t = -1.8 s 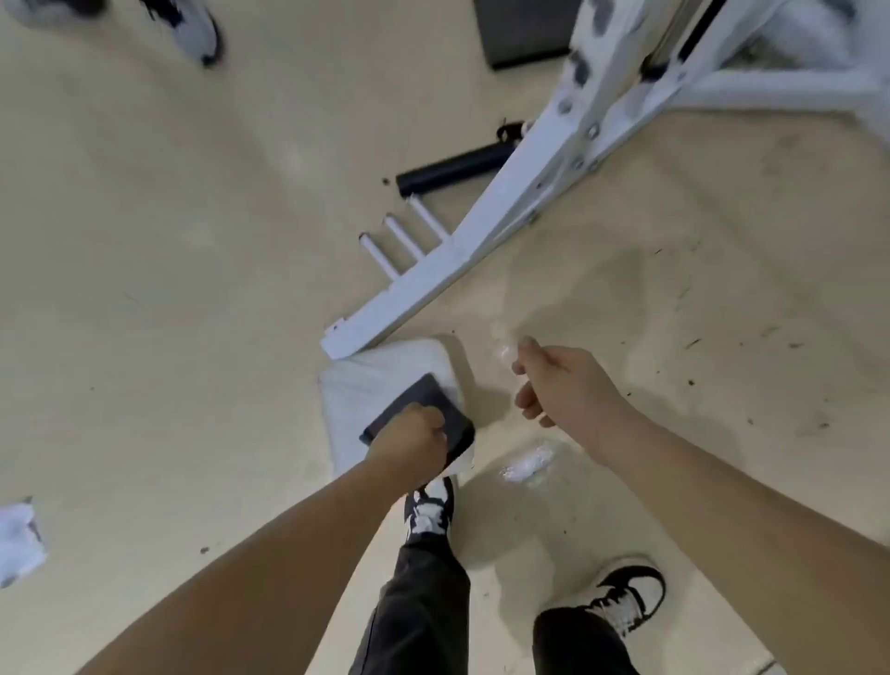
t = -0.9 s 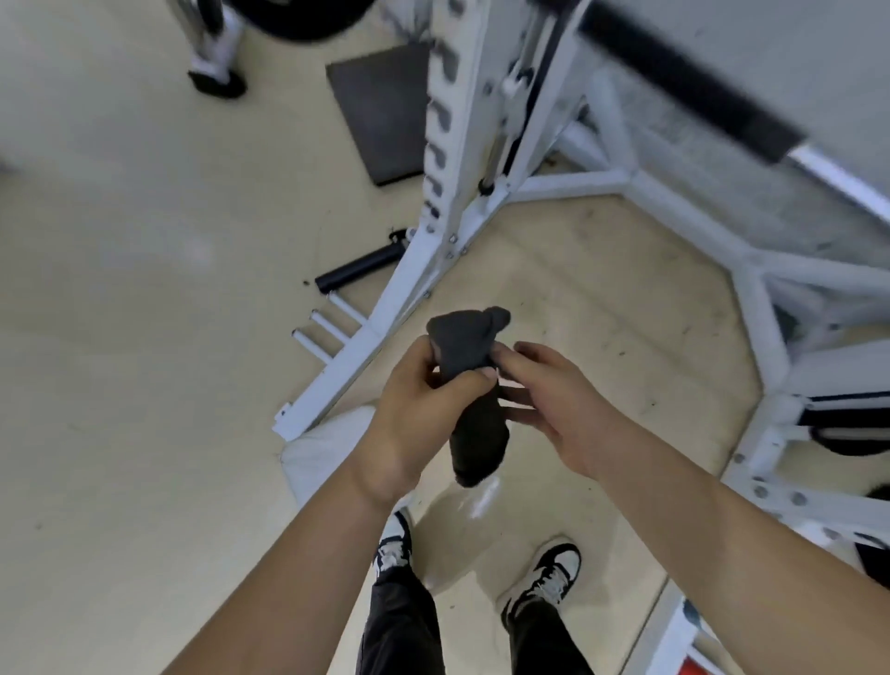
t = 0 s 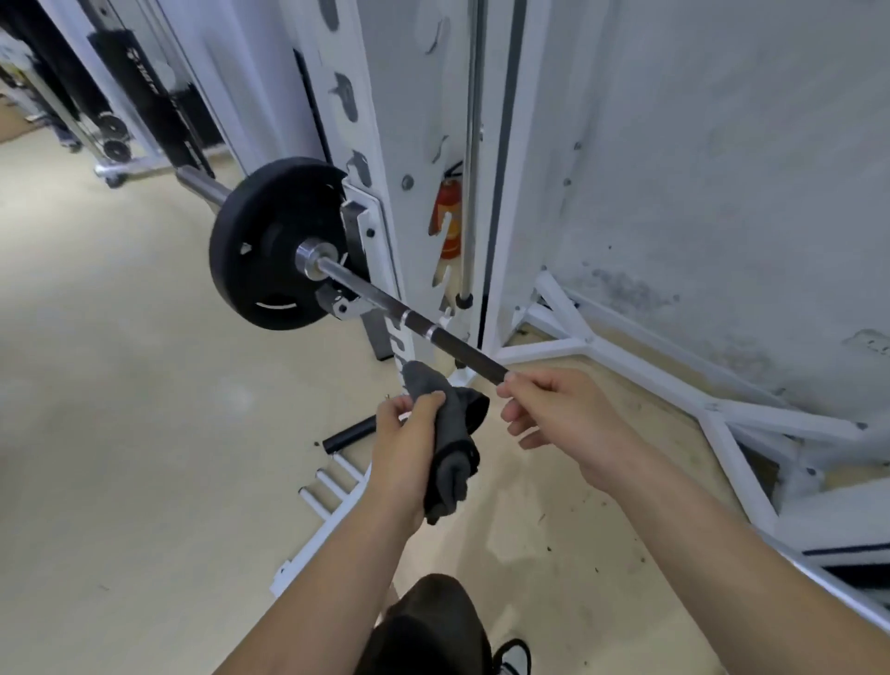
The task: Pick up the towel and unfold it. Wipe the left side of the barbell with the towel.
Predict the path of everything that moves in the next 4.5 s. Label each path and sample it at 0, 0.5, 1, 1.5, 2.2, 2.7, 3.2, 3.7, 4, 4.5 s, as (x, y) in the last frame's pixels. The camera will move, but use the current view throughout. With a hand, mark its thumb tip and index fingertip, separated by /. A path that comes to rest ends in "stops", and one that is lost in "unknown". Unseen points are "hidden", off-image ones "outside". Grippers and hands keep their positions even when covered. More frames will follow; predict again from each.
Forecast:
dark gray towel with green underside: (449, 438) (323, 249) (345, 275) (346, 273) (357, 267) (381, 288) (405, 307) (397, 292) (450, 328) (467, 342)
left hand: (438, 395)/(426, 408) (326, 246)/(313, 229) (342, 296)/(332, 295) (340, 277)/(339, 281) (345, 284)/(342, 280) (385, 319)/(391, 309) (396, 322)/(406, 314) (389, 299)/(394, 295) (448, 337)/(451, 335) (460, 336)/(460, 330)
right hand: (511, 376)/(497, 399) (405, 275)/(405, 290) (379, 297)/(389, 304) (381, 295)/(390, 303) (402, 299)/(409, 300) (422, 331)/(427, 331) (421, 333)/(428, 330) (437, 331)/(450, 319) (496, 372)/(513, 355) (528, 386)/(528, 385)

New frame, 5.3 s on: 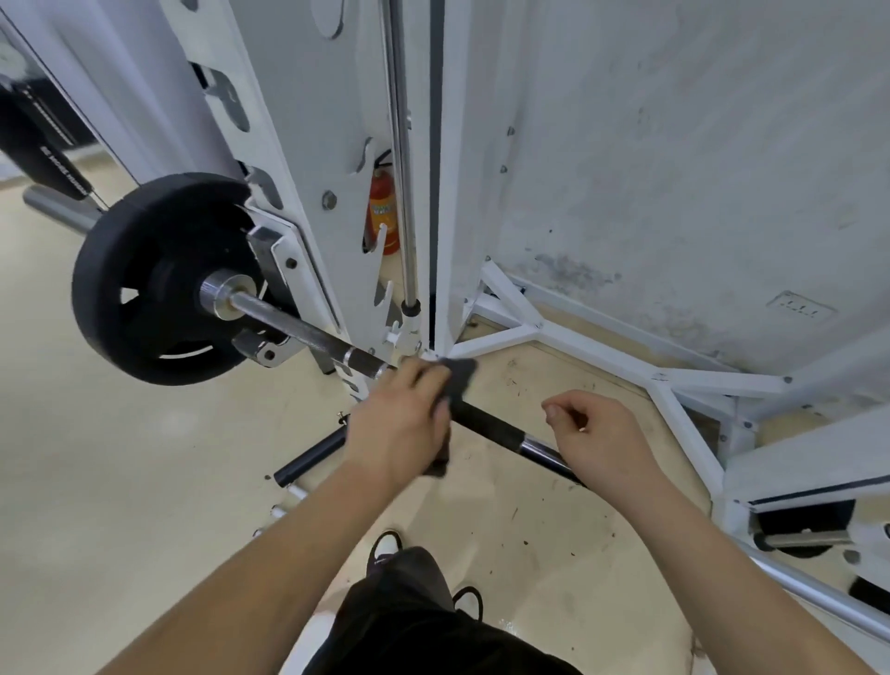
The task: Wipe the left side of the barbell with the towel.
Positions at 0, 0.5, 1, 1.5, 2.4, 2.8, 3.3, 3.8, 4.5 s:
dark gray towel with green underside: (445, 397) (334, 429) (350, 390) (333, 378) (353, 386) (402, 411) (438, 418) (460, 404) (360, 349)
left hand: (435, 399)/(433, 375) (288, 402)/(292, 406) (320, 370)/(330, 353) (319, 358)/(327, 343) (328, 363)/(333, 359) (365, 381)/(365, 387) (426, 363)/(423, 380) (474, 391)/(471, 394) (323, 343)/(342, 322)
right hand: (554, 410)/(538, 417) (416, 369)/(410, 382) (384, 361)/(375, 368) (385, 361)/(369, 360) (472, 386)/(462, 384) (521, 425)/(504, 421) (529, 411)/(515, 403) (521, 411)/(511, 408) (441, 405)/(454, 415)

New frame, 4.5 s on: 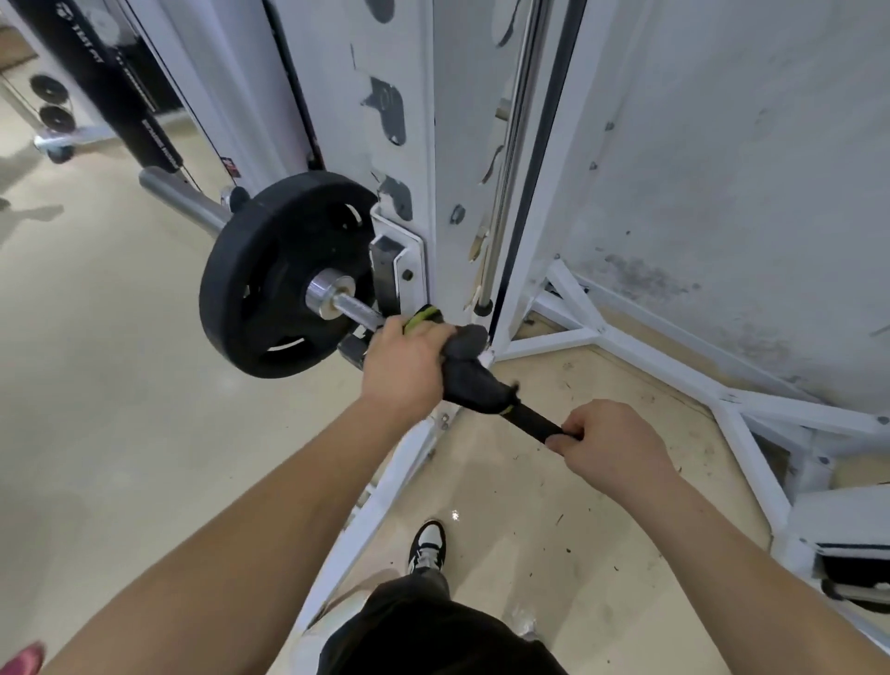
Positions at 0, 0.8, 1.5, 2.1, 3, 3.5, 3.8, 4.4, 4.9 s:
dark gray towel with green underside: (460, 366) (594, 435) (824, 602) (727, 540) (853, 620) outside outside outside (715, 515)
left hand: (425, 356)/(443, 336) (600, 427)/(588, 420) (786, 608)/(804, 578) (684, 533)/(702, 501) (829, 622)/(841, 585) outside outside outside (725, 560)/(731, 526)
right hand: (548, 438)/(562, 450) (757, 523)/(735, 507) (886, 637)/(868, 622) (889, 646)/(875, 624) outside outside outside outside outside

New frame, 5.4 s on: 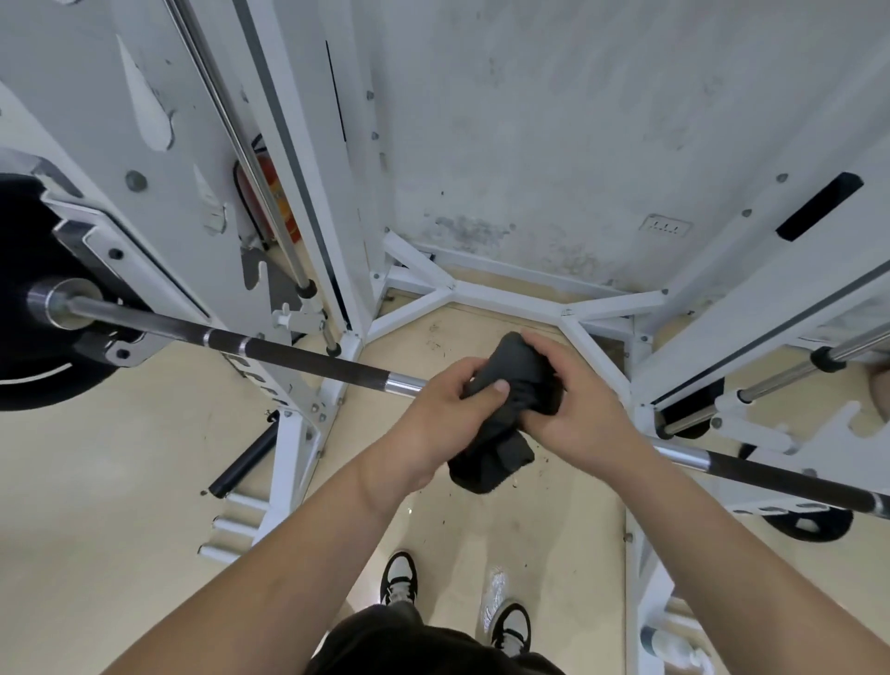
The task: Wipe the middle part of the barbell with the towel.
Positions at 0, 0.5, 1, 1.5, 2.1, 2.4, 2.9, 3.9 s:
dark gray towel with green underside: (502, 411) (456, 401) (407, 385) (451, 384) (619, 434) (668, 443) (629, 436) (421, 401)
left hand: (503, 381)/(506, 376) (451, 376)/(441, 358) (413, 365)/(391, 363) (498, 401)/(483, 395) (596, 437)/(594, 404) (686, 463)/(661, 431) (653, 414)/(620, 430) (383, 408)/(372, 396)
right hand: (514, 409)/(519, 337) (515, 371)/(519, 359) (540, 397)/(531, 393) (579, 414)/(576, 399) (731, 481)/(732, 466) (742, 475)/(742, 479) (737, 467)/(738, 467) (559, 408)/(552, 412)

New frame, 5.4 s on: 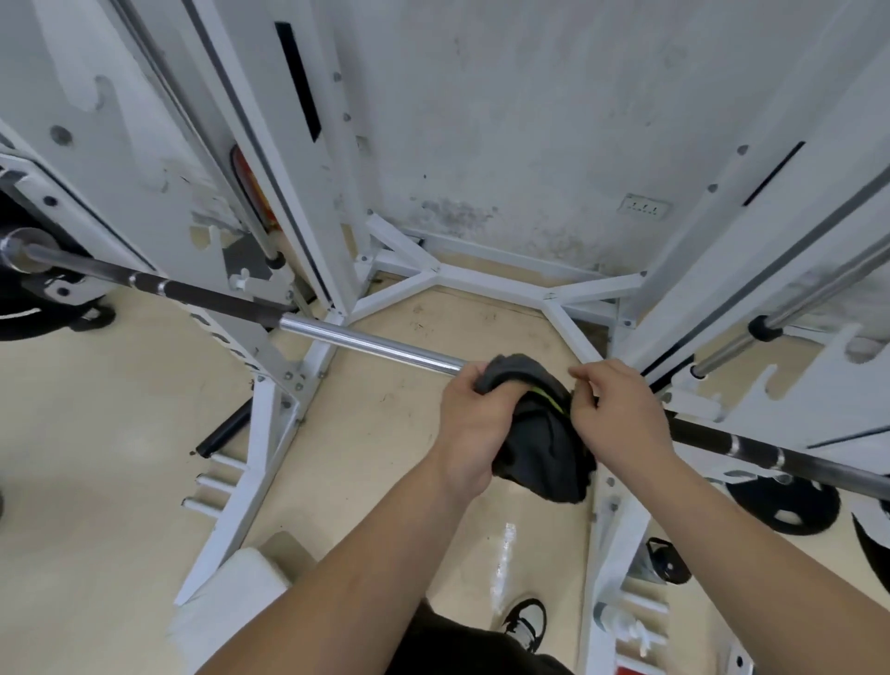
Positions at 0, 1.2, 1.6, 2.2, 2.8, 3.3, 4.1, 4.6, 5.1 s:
dark gray towel with green underside: (537, 429) (491, 357) (475, 455) (455, 407) (552, 339) (661, 418) (658, 416) (670, 420) (680, 426)
left hand: (527, 384)/(514, 377) (488, 388)/(475, 344) (476, 455)/(471, 420) (466, 415)/(460, 389) (554, 375)/(557, 336) (629, 437)/(652, 403) (655, 454)/(676, 420) (645, 447)/(676, 427) (686, 476)/(677, 421)
right hand: (582, 383)/(569, 371) (541, 370)/(529, 357) (525, 378)/(514, 371) (478, 404)/(475, 413) (634, 425)/(631, 398) (696, 438)/(700, 437) (710, 437)/(704, 440) (702, 433)/(711, 434) (707, 431)/(709, 432)

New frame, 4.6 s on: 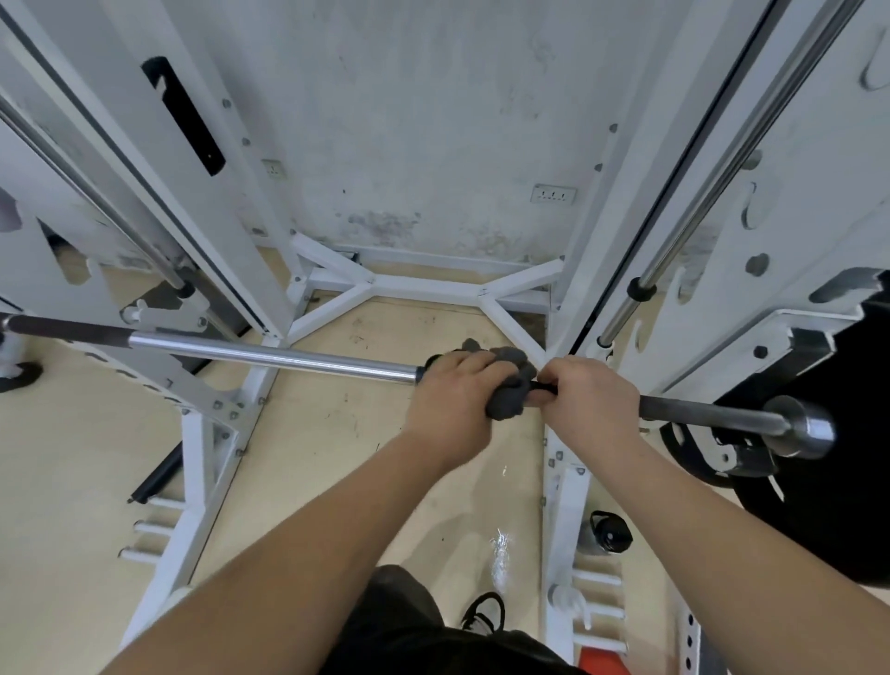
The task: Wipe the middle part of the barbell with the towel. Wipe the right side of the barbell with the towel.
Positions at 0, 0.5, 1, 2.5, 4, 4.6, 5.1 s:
dark gray towel with green underside: (501, 379) (506, 382) (536, 388) (505, 407) (624, 400) (672, 403) (738, 420)
left hand: (481, 408)/(507, 385) (508, 428)/(509, 379) (526, 378)/(539, 360) (482, 393)/(467, 399) (637, 396)/(640, 382) (664, 400)/(678, 395) (719, 441)/(746, 422)
right hand: (533, 386)/(544, 387) (538, 384)/(542, 385) (595, 405)/(599, 393) (601, 397)/(609, 397) (673, 417)/(674, 411) (684, 436)/(693, 427) outside

